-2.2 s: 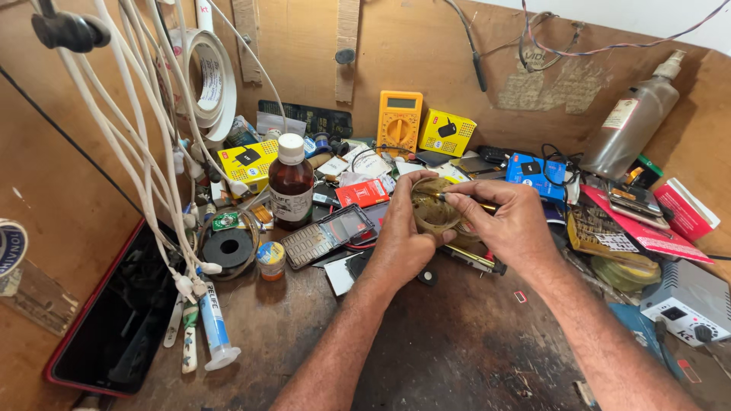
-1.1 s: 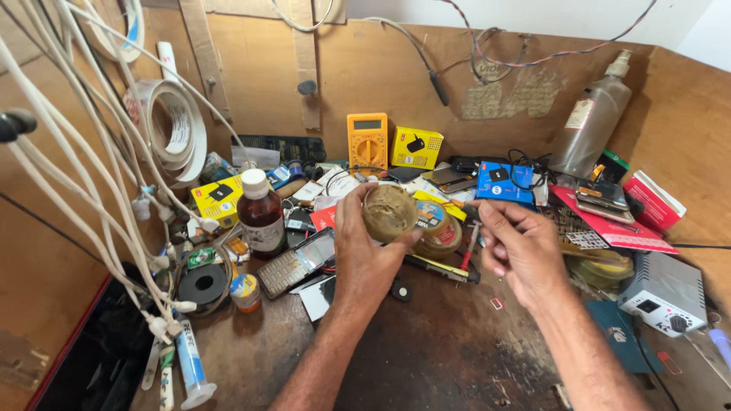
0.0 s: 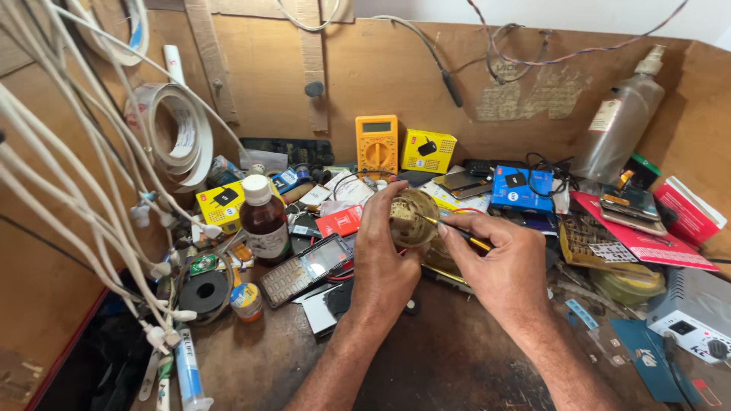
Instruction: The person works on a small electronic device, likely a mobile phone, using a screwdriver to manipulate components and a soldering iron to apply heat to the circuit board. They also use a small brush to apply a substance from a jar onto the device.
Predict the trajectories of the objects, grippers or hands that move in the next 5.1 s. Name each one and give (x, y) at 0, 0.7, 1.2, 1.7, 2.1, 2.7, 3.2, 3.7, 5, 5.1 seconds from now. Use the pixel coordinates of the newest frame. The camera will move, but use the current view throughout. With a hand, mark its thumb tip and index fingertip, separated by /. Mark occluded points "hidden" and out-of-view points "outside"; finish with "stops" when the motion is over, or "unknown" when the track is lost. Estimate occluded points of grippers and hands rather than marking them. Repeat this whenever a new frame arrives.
small open jar of brown flux paste: (412, 218) (402, 218) (396, 218) (396, 220) (396, 223) (399, 225) (399, 226) stops
black and yellow precision screwdriver: (466, 236) (424, 241) (425, 236) (432, 236) (429, 234) (443, 236) (442, 237) (445, 236) (448, 232) (451, 230)
left hand: (418, 241)/(403, 185) (413, 232)/(388, 192) (403, 233)/(378, 189) (403, 243)/(376, 191) (406, 230)/(380, 192) (402, 244)/(384, 194) (403, 245)/(386, 195) (398, 250)/(390, 197) (416, 252)/(394, 198) (414, 251)/(393, 198)
right hand: (446, 233)/(451, 217) (403, 234)/(410, 224) (401, 225)/(408, 217) (412, 226)/(418, 217) (406, 223)/(410, 216) (423, 226)/(426, 220) (418, 227)/(420, 218) (421, 226)/(423, 219) (448, 226)/(442, 225) (456, 227)/(451, 225)

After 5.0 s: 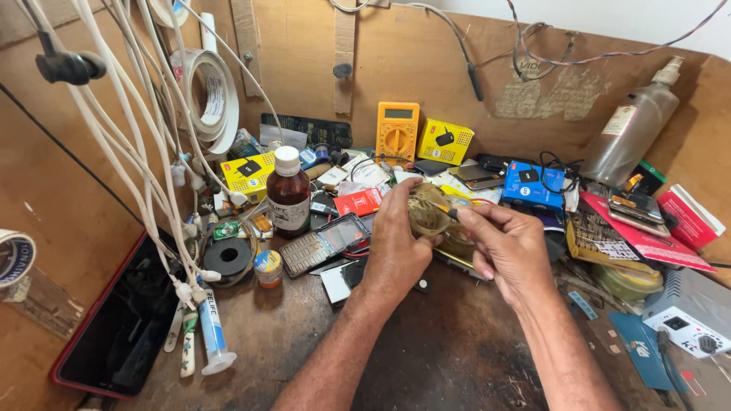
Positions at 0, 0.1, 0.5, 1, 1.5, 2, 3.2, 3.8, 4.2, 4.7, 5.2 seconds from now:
small open jar of brown flux paste: (428, 212) (426, 211) (423, 210) (442, 188) (473, 201) stops
black and yellow precision screwdriver: (466, 219) (469, 218) (474, 216) (536, 190) (550, 192) (544, 190) (473, 225) (476, 228) (477, 228) (480, 227) (449, 242)
small round black phone speaker: (423, 284) (423, 284) (423, 284) (423, 284) (423, 284) (423, 284) (423, 284) (423, 285) (424, 289) (396, 259) (371, 234)
left hand: (435, 236)/(418, 181) (433, 235)/(418, 182) (432, 234)/(412, 178) (471, 206)/(421, 160) (494, 226)/(460, 172) (499, 236)/(456, 172) (411, 288)/(415, 261) (425, 297)/(422, 277) (426, 301)/(422, 280) (409, 255)/(412, 245) (371, 232)/(372, 224)
right hand: (467, 213)/(461, 213) (475, 215)/(469, 213) (474, 218)/(470, 208) (540, 194)/(539, 189) (554, 191)/(552, 187) (551, 192)/(548, 190) (473, 227)/(469, 214) (475, 227)/(471, 216) (478, 227)/(473, 217) (481, 229)/(476, 217) (442, 246)/(440, 225)

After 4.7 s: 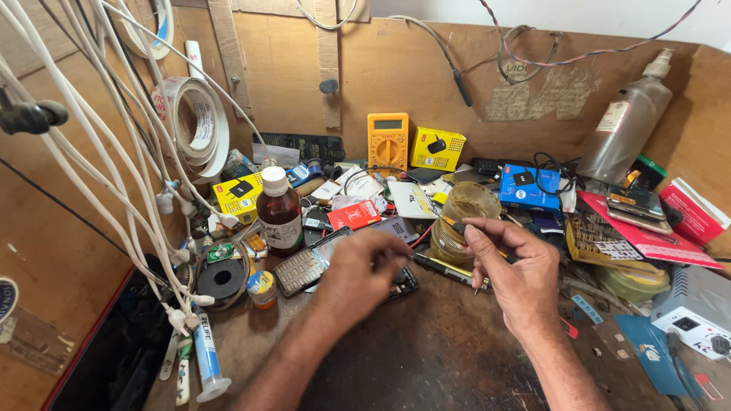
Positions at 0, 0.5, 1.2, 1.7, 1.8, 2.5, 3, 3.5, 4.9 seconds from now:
black and yellow precision screwdriver: (471, 234) (440, 251) (422, 263) (420, 262) (418, 261) (437, 233) (427, 246) (432, 241) (425, 246)
small round black phone speaker: (389, 271) (364, 247) (361, 245) (362, 244) (363, 244) (391, 238) (405, 254) (410, 254) (401, 251)
left hand: (402, 266)/(405, 256) (364, 244)/(365, 236) (353, 241)/(359, 233) (356, 241)/(362, 227) (357, 241)/(361, 228) (387, 243)/(393, 224) (397, 255)/(397, 222) (393, 268)/(389, 227) (397, 256)/(394, 232)
right hand: (471, 235)/(467, 224) (434, 256)/(431, 234) (412, 268)/(412, 251) (412, 267)/(413, 250) (413, 267)/(413, 250) (438, 242)/(438, 228) (416, 252)/(416, 255) (420, 249)/(419, 253) (413, 253)/(413, 262)

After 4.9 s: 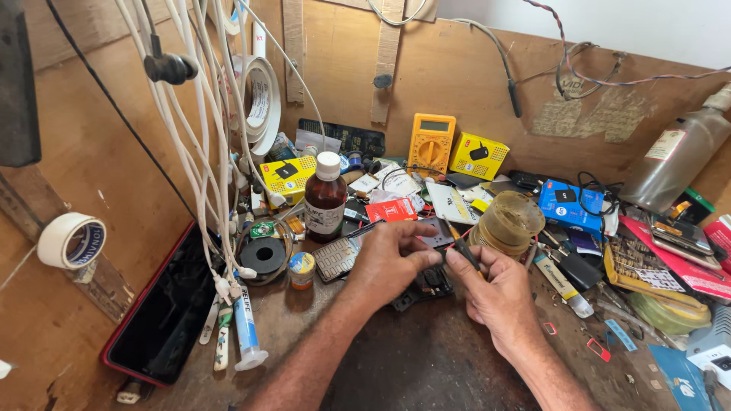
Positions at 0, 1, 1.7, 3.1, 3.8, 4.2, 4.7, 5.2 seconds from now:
black and yellow precision screwdriver: (467, 251) (455, 271) (457, 264) (450, 271) (449, 272) (452, 272) (471, 258) (472, 268)
small round black phone speaker: (441, 253) (408, 234) (407, 232) (409, 237) (408, 236) (407, 232) (407, 237) (411, 243)
left hand: (436, 258)/(434, 233) (402, 231)/(406, 221) (400, 230)/(404, 220) (404, 230)/(406, 223) (401, 229)/(405, 223) (400, 226)/(402, 219) (401, 230)/(401, 226) (404, 234)/(406, 228)
right hand: (454, 256)/(452, 266) (445, 269)/(452, 261) (447, 267)/(454, 256) (440, 277)/(446, 261) (443, 280)/(448, 259) (444, 277)/(450, 259) (463, 263)/(476, 254) (461, 274)/(477, 262)

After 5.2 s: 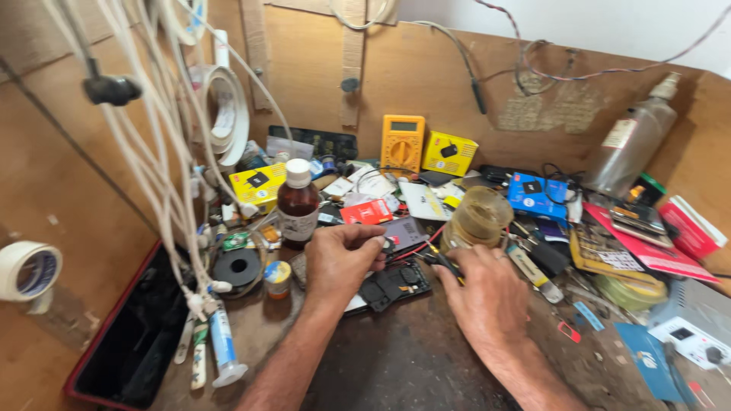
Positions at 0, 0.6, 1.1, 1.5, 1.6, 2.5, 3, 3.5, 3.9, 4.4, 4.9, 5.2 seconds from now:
soldering iron with purple handle: hidden outside outside outside outside (497, 302) (449, 300) stops
right hand: (437, 272)/(452, 259) (531, 248)/(538, 240) outside outside/(730, 402) outside (487, 301)/(479, 275) (428, 292)/(434, 282) (426, 297)/(431, 283) stops

